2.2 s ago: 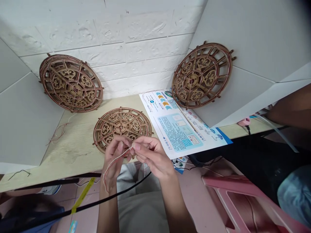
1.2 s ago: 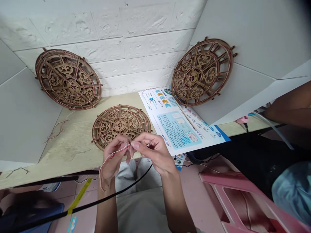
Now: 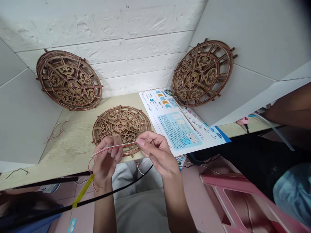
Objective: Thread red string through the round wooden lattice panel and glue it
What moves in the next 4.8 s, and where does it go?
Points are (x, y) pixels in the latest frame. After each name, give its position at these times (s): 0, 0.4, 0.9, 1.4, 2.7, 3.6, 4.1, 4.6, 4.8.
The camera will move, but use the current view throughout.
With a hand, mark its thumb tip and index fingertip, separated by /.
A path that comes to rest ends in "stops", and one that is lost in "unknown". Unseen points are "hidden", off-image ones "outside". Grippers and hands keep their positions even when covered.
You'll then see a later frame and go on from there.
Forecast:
thin red string: (110, 147) (107, 149) (106, 149) (108, 151) (112, 144) (108, 145) (105, 149) (104, 144) (102, 149)
left hand: (109, 148)/(108, 155) (102, 148)/(103, 155) (104, 150)/(105, 156) (108, 150)/(107, 157) (120, 142)/(121, 149) (110, 144)/(109, 152) (106, 146)/(106, 155) (99, 144)/(99, 150) (75, 151)/(82, 154)
right hand: (138, 140)/(138, 143) (131, 148)/(131, 145) (130, 148)/(131, 151) (132, 143)/(133, 145) (134, 148)/(133, 137) (129, 146)/(134, 149) (130, 149)/(129, 156) (127, 148)/(128, 150) (132, 149)/(135, 150)

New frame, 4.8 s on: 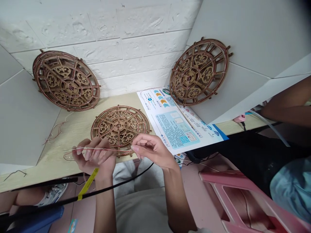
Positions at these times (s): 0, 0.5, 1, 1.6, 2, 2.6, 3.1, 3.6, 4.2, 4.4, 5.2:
thin red string: (100, 149) (122, 151) (130, 145) (115, 82) (139, 78) (149, 101) (132, 107) (130, 103) (128, 114) (128, 111) (126, 108)
left hand: (72, 151)/(80, 154) (121, 139)/(129, 147) (120, 136)/(137, 133) (125, 167)/(137, 174) (106, 97)/(118, 108) (121, 113)/(126, 105) (130, 113)/(132, 107) (124, 106)/(122, 112) (129, 115)/(128, 121) (128, 110)/(128, 116) (126, 106)/(126, 111)
right hand: (130, 149)/(133, 149) (139, 135)/(138, 135) (157, 131)/(155, 129) (154, 34)/(147, 28) (166, 55)/(169, 52) (162, 86)/(163, 82) (124, 105)/(131, 112) (131, 101)/(136, 105) (128, 115)/(130, 116) (127, 112)/(130, 113) (126, 108)/(129, 110)

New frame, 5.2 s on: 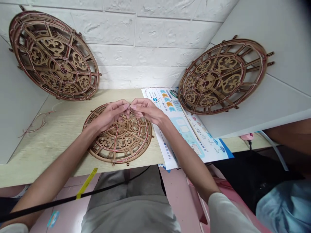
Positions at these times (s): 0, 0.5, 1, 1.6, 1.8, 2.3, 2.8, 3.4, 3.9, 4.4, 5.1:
thin red string: (130, 107) (131, 103) (146, 100) (142, 109) (143, 108) (156, 99) (153, 106) (152, 106) (152, 107) (152, 104) (153, 103)
left hand: (132, 106)/(129, 110) (128, 102)/(128, 109) (130, 118)/(124, 106) (128, 129)/(137, 111) (127, 119)/(126, 102) (126, 124)/(123, 103) (120, 115)/(119, 115) (121, 127)/(118, 124) (121, 127)/(117, 125) (113, 108)/(110, 101) (105, 105)/(105, 101)
right hand: (131, 107)/(133, 109) (134, 102)/(135, 105) (145, 96)/(145, 99) (143, 108)/(142, 109) (142, 109)/(141, 110) (128, 125)/(130, 124) (123, 127)/(124, 128) (125, 129)/(126, 130) (122, 129)/(125, 131) (124, 115)/(129, 119) (131, 104)/(134, 108)

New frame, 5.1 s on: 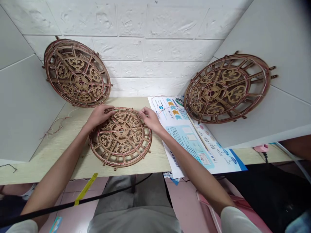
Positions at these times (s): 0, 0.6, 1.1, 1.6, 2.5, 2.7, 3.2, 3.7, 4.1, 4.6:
thin red string: (159, 111) (150, 119) (150, 121) (150, 122) (151, 122) (152, 122) (152, 124) (154, 127) (154, 126) (163, 111)
left hand: (115, 111)/(115, 108) (113, 112)/(113, 112) (115, 114)/(113, 112) (115, 114)/(114, 111) (111, 113)/(110, 113) (111, 114)/(109, 113) (111, 116)/(109, 114) stops

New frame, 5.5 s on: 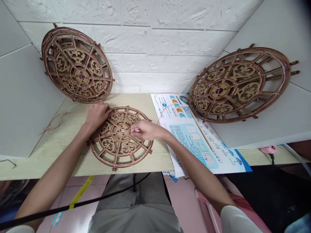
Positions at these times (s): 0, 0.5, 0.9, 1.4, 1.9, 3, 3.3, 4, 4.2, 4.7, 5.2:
thin wooden stick: (203, 135) (203, 135) (203, 135) (203, 135) (203, 135) (203, 135) (203, 135) (203, 135) (208, 138) (189, 117) (156, 107)
left hand: (110, 111)/(108, 110) (110, 111)/(108, 110) (111, 111)/(108, 110) (111, 111)/(109, 110) (111, 111)/(109, 110) (128, 128)/(130, 112) (128, 127)/(130, 112) (126, 123)/(129, 111) (126, 121)/(129, 111) (128, 123)/(126, 125) (128, 127)/(128, 127)
right hand: (131, 135)/(134, 137) (134, 136)/(135, 138) (133, 136)/(134, 137) (128, 137)/(133, 138) (133, 136)/(134, 139) (132, 135)/(136, 133) (131, 133)/(137, 130) (224, 167)/(216, 166) (232, 159)/(231, 164) (199, 132)/(200, 136) (148, 115)/(153, 115)

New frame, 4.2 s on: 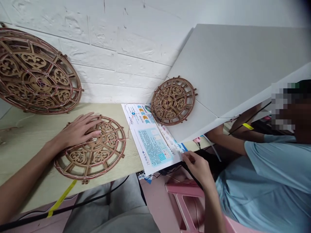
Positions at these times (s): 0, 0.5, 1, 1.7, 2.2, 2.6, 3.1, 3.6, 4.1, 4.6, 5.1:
thin wooden stick: (166, 139) (153, 124) (126, 117) (116, 124) (117, 124) (117, 124) (124, 122) (126, 125) (120, 127) (124, 124) (121, 129)
left hand: (99, 132)/(101, 122) (100, 134)/(98, 136) (100, 138)/(100, 138) (103, 147)/(102, 136) (103, 148)/(102, 137) (103, 148)/(101, 138) stops
right hand: (180, 152)/(181, 156) (160, 136)/(161, 138) (118, 124)/(123, 124) (106, 137)/(104, 137) (107, 139)/(105, 139) (106, 140)/(106, 138) (110, 135)/(111, 134) (110, 138)/(108, 138) (108, 140)/(107, 141) (110, 135)/(110, 135) (107, 141)/(106, 141)

